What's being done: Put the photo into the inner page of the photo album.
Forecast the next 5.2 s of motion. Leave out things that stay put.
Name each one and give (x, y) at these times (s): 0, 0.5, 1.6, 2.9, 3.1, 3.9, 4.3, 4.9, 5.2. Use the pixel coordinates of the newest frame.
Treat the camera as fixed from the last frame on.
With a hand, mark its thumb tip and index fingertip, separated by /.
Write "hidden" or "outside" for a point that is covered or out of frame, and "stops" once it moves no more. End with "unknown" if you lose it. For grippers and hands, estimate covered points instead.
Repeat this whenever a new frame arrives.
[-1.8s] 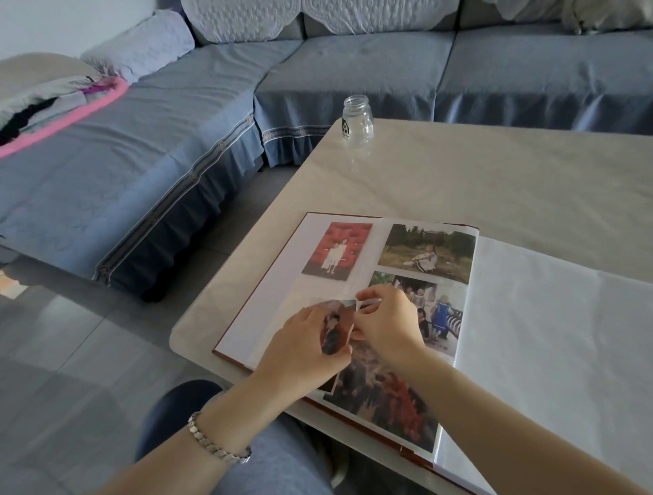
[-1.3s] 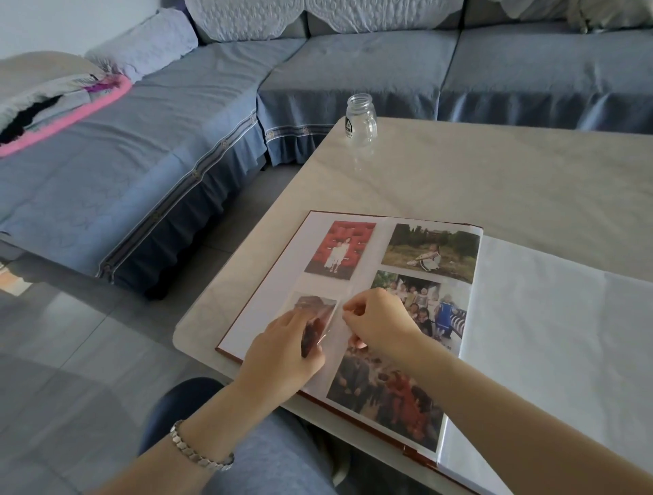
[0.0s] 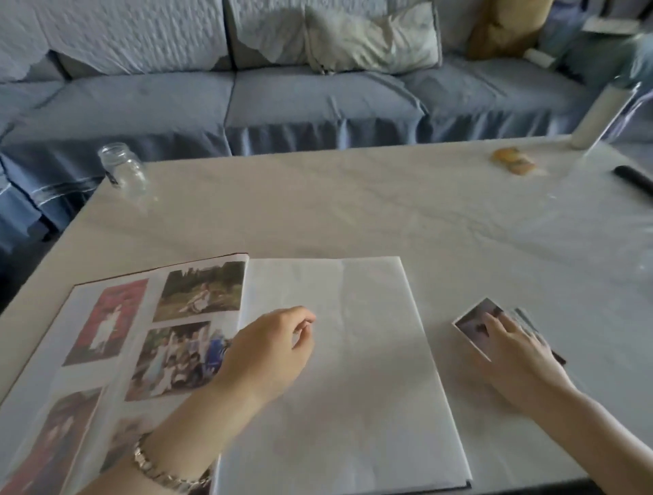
photo of an adult holding a child: (485, 325) (485, 309) (337, 293) (384, 296) (386, 296) (392, 293) stops
left hand: (307, 319)/(314, 311) (369, 337)/(378, 338) (311, 276)/(308, 273) (369, 296)/(354, 297) (363, 304)/(353, 291) (367, 308)/(359, 295) (371, 301)/(363, 287) (359, 289)/(357, 276) (356, 292)/(353, 279)
right hand: (461, 342)/(471, 322) (511, 356)/(497, 328) (391, 343)/(396, 323) (396, 340)/(408, 320) (397, 342)/(410, 316) (398, 341)/(417, 308) (399, 340)/(418, 309) (398, 340)/(419, 307) (418, 338)/(421, 314)

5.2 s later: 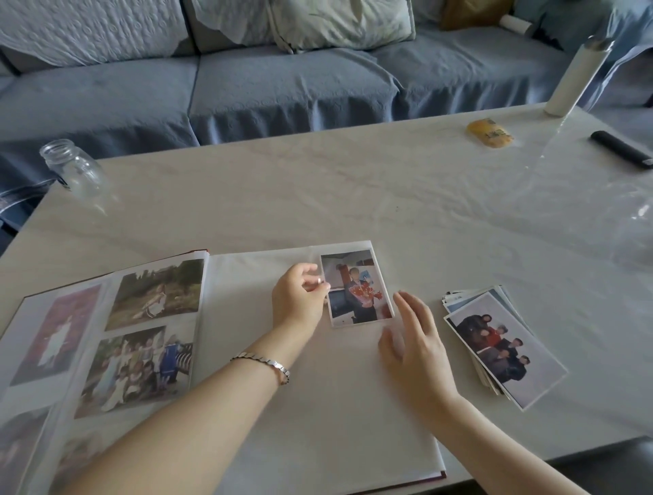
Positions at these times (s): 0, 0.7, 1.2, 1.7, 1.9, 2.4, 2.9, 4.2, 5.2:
family group photo against a white wall: (505, 350) (491, 326) (331, 331) (357, 272) (360, 260) (331, 279) (273, 280) (249, 285) (254, 285)
left hand: (322, 282)/(318, 269) (314, 311)/(331, 312) (304, 305)/(317, 304) (269, 302)/(251, 275) (276, 326)/(259, 313) (272, 329)/(257, 304) (273, 327)/(259, 301) (276, 325)/(260, 298) (277, 317)/(271, 284)
right hand: (386, 326)/(390, 300) (489, 344)/(485, 346) (331, 349)/(332, 307) (387, 268)/(382, 274) (387, 251)/(387, 252) (358, 270)/(363, 273) (312, 273)/(311, 272) (302, 279)/(299, 284) (475, 350)/(492, 343)

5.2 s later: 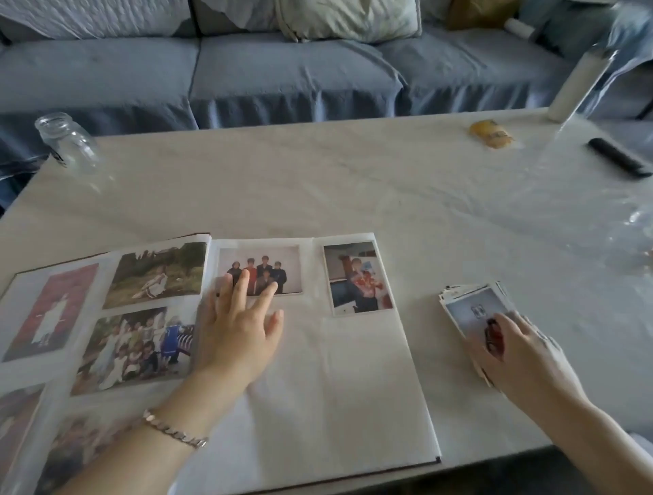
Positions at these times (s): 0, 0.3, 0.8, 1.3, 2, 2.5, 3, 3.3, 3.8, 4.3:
photo of people in red under a wall sign: (484, 318) (487, 320) (430, 289) (276, 312) (331, 412) (374, 400) (384, 401) (391, 398) (388, 401) (390, 407)
left hand: (280, 304)/(275, 271) (288, 310)/(283, 283) (370, 315)/(370, 303) (255, 290)/(255, 288) (308, 380)/(304, 371) (354, 359)/(343, 369) (335, 358)/(337, 374) (343, 364)/(348, 373) (327, 353)/(342, 362) (346, 364)/(339, 343)
right hand: (474, 344)/(490, 338) (464, 344)/(493, 353) (449, 313)/(438, 302) (378, 338)/(382, 311) (389, 354)/(395, 317) (394, 354)/(393, 327) (397, 347)/(392, 320) (396, 348)/(392, 319) (397, 348)/(392, 318) (436, 346)/(436, 311)

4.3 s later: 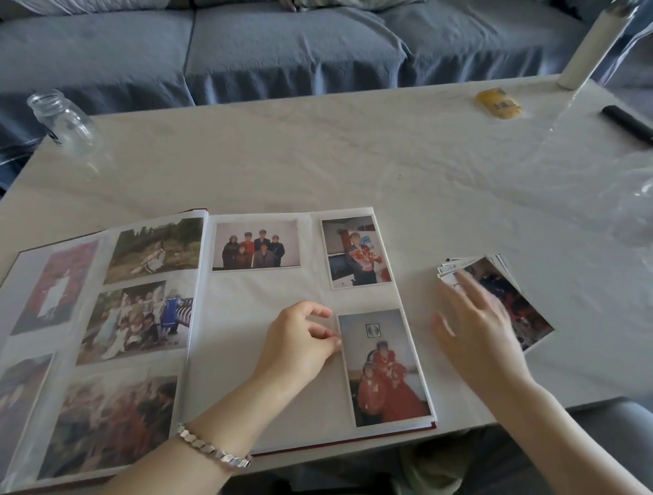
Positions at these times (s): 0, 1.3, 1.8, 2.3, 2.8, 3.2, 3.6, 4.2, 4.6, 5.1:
outdoor crowd photo: (510, 303) (304, 333) (377, 278) (330, 302) (275, 307) (263, 309) (229, 310) (222, 309) (215, 310) (220, 312)
left hand: (342, 334)/(335, 313) (337, 285)/(320, 282) (276, 316)/(254, 300) (276, 319)/(253, 295) (275, 316)/(258, 280) (196, 291)/(216, 254) (200, 288)/(218, 259) (200, 289)/(218, 260) (198, 290)/(218, 258) (227, 292)/(230, 275)
right hand: (432, 316)/(433, 282) (332, 292)/(318, 281) (412, 275)/(419, 262) (364, 294)/(368, 292) (324, 292)/(323, 300) (326, 298)/(321, 296) (306, 296)/(298, 299) (304, 291)/(303, 291) (305, 293)/(302, 292) (310, 293)/(319, 278)

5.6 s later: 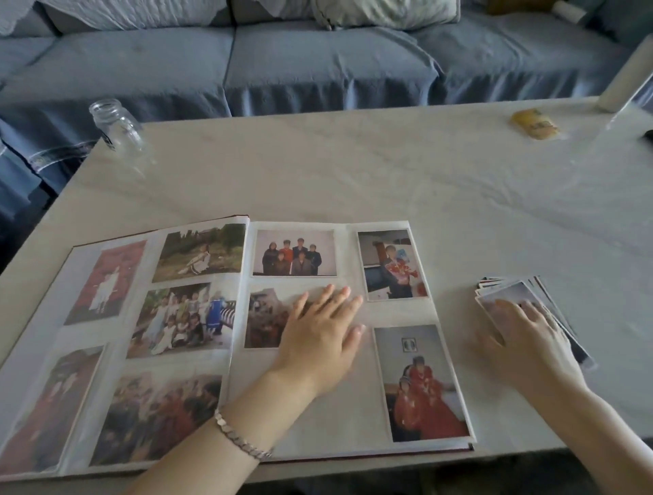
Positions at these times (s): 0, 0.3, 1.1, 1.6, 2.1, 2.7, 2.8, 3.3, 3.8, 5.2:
family group photo against a white wall: (525, 311) (514, 301) (387, 359) (406, 333) (374, 300) (414, 328) (439, 330) (422, 405) (408, 412) (304, 412)
photo of a woman in a red gown: hidden hidden (340, 379) (394, 265) (534, 329) (534, 335) stops
left hand: (364, 314)/(365, 283) (321, 305)/(329, 287) (367, 322)/(346, 328) (379, 322)/(366, 295) (347, 287)/(347, 293) (362, 327)/(338, 276) (367, 368)/(331, 291) (358, 376)/(339, 312) (339, 349)/(341, 307) (263, 319)/(278, 302)
right hand: (481, 336)/(490, 311) (493, 314)/(492, 322) (375, 316)/(375, 272) (427, 279)/(428, 278) (532, 275)/(521, 282) (409, 310)/(413, 295) (431, 311)/(442, 296) (425, 379)/(427, 367) (410, 395)/(411, 380) (353, 374)/(348, 373)

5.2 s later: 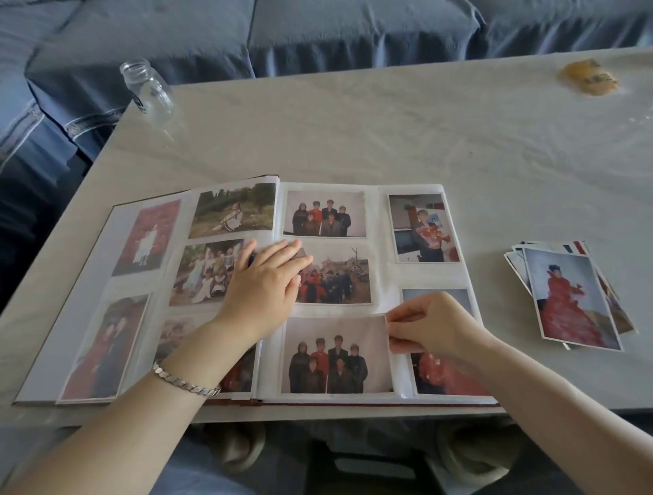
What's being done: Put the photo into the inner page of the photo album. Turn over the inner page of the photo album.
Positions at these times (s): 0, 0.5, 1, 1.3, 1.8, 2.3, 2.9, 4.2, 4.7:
family group photo against a white wall: (337, 355) (339, 353) (338, 352) (337, 352) (324, 353) (292, 334) (291, 354) hidden hidden
white album page with clear pockets: (371, 284) (371, 284) (371, 284) (371, 284) (371, 284) (371, 284) (351, 238) (165, 297) (173, 285)
left hand: (295, 274)/(308, 259) (297, 273)/(310, 257) (296, 272)/(311, 255) (296, 269)/(311, 251) (296, 272)/(309, 258) (402, 396)/(397, 284) (349, 258)/(362, 237) (244, 264)/(244, 227) (303, 253)/(302, 241)
right hand: (382, 328)/(377, 326) (372, 333)/(386, 325) (382, 325)/(384, 326) (382, 321)/(384, 324) (377, 329)/(379, 332) (377, 311)/(380, 298) (356, 254)/(353, 229) (271, 280)/(261, 258) (483, 277)/(488, 251)

